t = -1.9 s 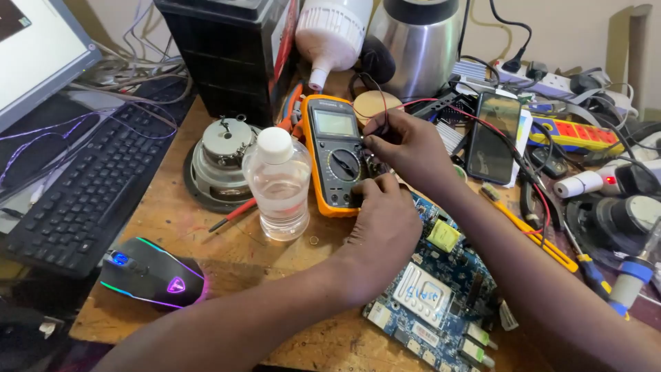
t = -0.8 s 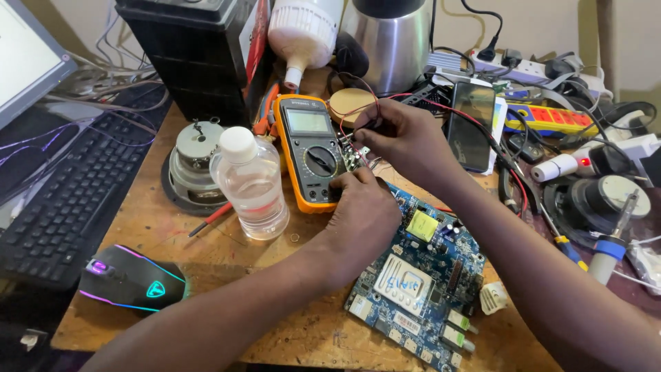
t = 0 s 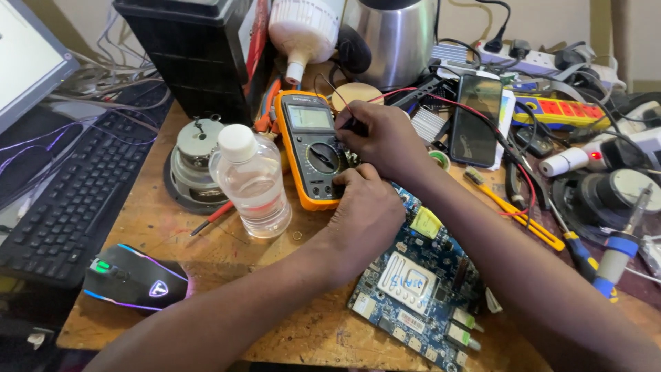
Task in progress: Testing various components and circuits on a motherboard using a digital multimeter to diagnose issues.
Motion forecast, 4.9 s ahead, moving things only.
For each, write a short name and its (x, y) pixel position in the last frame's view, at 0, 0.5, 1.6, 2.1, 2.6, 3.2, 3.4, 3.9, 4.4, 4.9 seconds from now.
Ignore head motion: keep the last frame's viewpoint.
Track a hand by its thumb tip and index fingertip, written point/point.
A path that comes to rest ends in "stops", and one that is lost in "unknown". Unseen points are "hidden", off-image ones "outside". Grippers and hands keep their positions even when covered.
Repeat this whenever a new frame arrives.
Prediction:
red multimeter test lead: hidden (385, 161) (400, 219) (400, 223) (401, 222) stops
black multimeter test lead: (349, 124) (465, 182) (427, 208) (425, 205) (425, 205) (420, 206) stops
left hand: (385, 202)/(368, 200) (398, 197)/(389, 191) (392, 222)/(397, 225) (388, 226)/(397, 229) (391, 225)/(396, 225) (390, 220)/(394, 225) (389, 220)/(394, 225) (389, 218)/(395, 221) stops
right hand: (338, 136)/(337, 126) (464, 193)/(455, 181) (433, 215)/(423, 200) (436, 210)/(435, 208) (430, 212)/(420, 205) (421, 213)/(408, 197) (419, 214)/(408, 195) (420, 215)/(408, 203) stops

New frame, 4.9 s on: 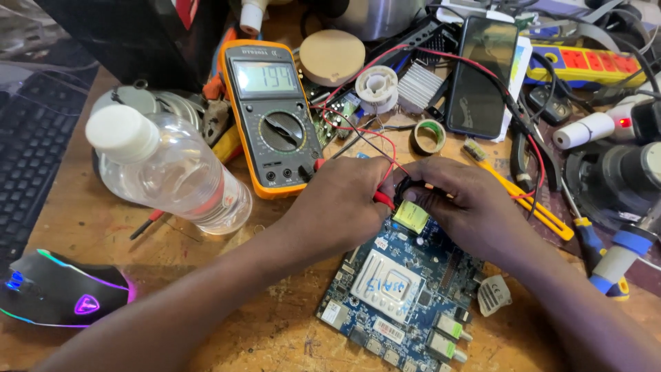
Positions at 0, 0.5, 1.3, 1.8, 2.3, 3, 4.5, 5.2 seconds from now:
red multimeter test lead: (383, 198) (384, 196) (385, 194) (385, 194) (386, 194) (385, 194) (438, 222) (444, 229)
black multimeter test lead: (403, 187) (402, 184) (405, 186) (415, 177) (410, 182) (408, 182) (451, 191) (443, 192)
left hand: (372, 201)/(379, 203) (378, 202)/(380, 202) (382, 202)/(377, 203) (384, 202)/(380, 200) (383, 202)/(378, 200) (380, 202)/(376, 201) (441, 221)/(452, 218) (442, 226)/(453, 220)
right hand: (405, 195)/(394, 182) (407, 194)/(395, 180) (407, 194)/(396, 183) (421, 185)/(408, 177) (413, 188)/(403, 179) (415, 189)/(401, 177) (445, 207)/(438, 193) (446, 204)/(432, 185)

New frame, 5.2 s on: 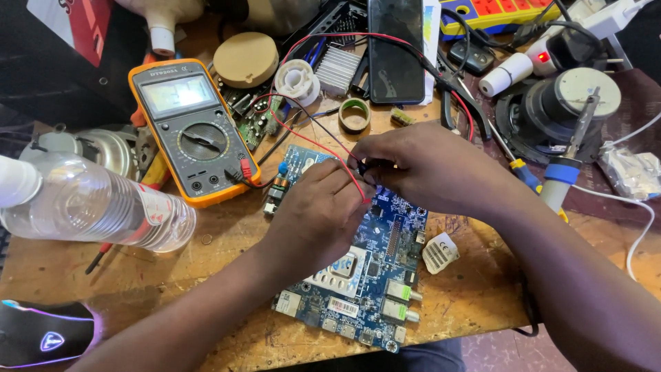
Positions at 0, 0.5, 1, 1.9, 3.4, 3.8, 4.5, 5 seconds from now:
black multimeter test lead: (366, 165) (369, 163) (366, 165) (369, 180) (359, 141) (358, 150) stops
left hand: (365, 199)/(373, 190) (365, 212)/(366, 208) (365, 209)/(370, 205) (362, 208)/(369, 207) (281, 160)/(292, 164) (287, 153)/(304, 123) (299, 154)/(308, 131) (294, 146)/(309, 130)
right hand: (369, 176)/(355, 161) (374, 177)/(361, 162) (372, 177)/(361, 164) (377, 194)/(370, 186) (398, 135)/(372, 130) (371, 168)/(358, 158) (381, 169)/(367, 164) (375, 166)/(352, 157)

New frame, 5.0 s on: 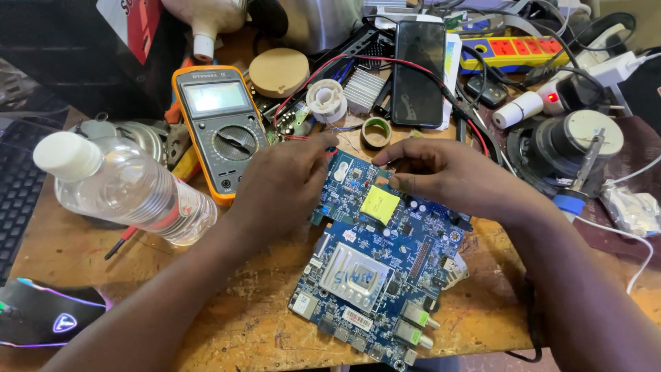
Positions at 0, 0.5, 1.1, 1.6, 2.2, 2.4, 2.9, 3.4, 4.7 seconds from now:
blue motherboard: (372, 252) (388, 237) (393, 219) (389, 214) (392, 212) (398, 207) (423, 261) (409, 262) (409, 262)
red multimeter test lead: hidden hidden hidden hidden hidden hidden (300, 176) (314, 176) (350, 215)
black multimeter test lead: (386, 163) (386, 163) (386, 163) (386, 163) (386, 163) (386, 163) (386, 163) (395, 162) (361, 189)
left hand: (323, 155)/(338, 142) (312, 150)/(346, 120) (331, 148)/(365, 159) (336, 172)/(350, 180) (336, 162)/(354, 149) (337, 157)/(354, 146) (286, 141)/(311, 119) (313, 182)/(343, 170) (351, 226)/(349, 219)
right hand: (399, 180)/(377, 171) (408, 156)/(385, 151) (428, 142)/(413, 123) (424, 132)/(409, 127) (432, 120)/(409, 114) (431, 120)/(418, 126) (395, 170)/(395, 177) (400, 162)/(385, 147) (363, 196)/(362, 192)

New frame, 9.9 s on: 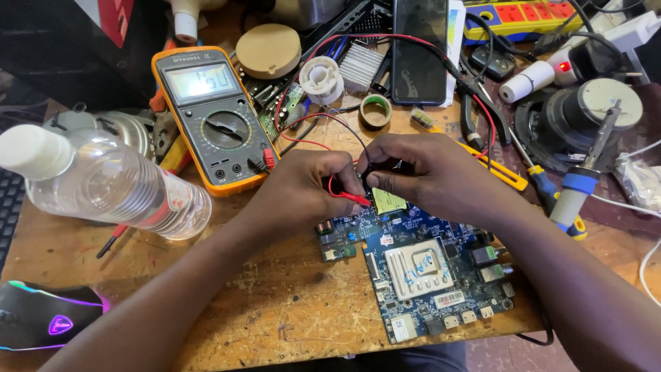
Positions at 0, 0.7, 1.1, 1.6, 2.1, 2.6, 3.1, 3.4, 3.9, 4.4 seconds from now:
black multimeter test lead: (367, 173) (367, 173) (366, 172) (367, 187) (370, 190) (370, 179) (367, 179) (366, 181) (367, 182) (367, 171)
left hand: (363, 213)/(355, 202) (359, 209)/(354, 200) (363, 213)/(359, 204) (361, 221)/(357, 215) (356, 215)/(356, 216) (356, 216)/(350, 206) (360, 217)/(356, 209) (360, 216)/(357, 210) (361, 215)/(357, 210) (354, 206)/(347, 198)
right hand: (366, 180)/(361, 175) (366, 180)/(360, 175) (366, 178)/(363, 173) (368, 192)/(366, 189) (369, 197)/(369, 193) (366, 182)/(365, 178) (365, 184)/(361, 180) (367, 186)/(361, 183) (365, 188)/(358, 184) (365, 178)/(364, 174)

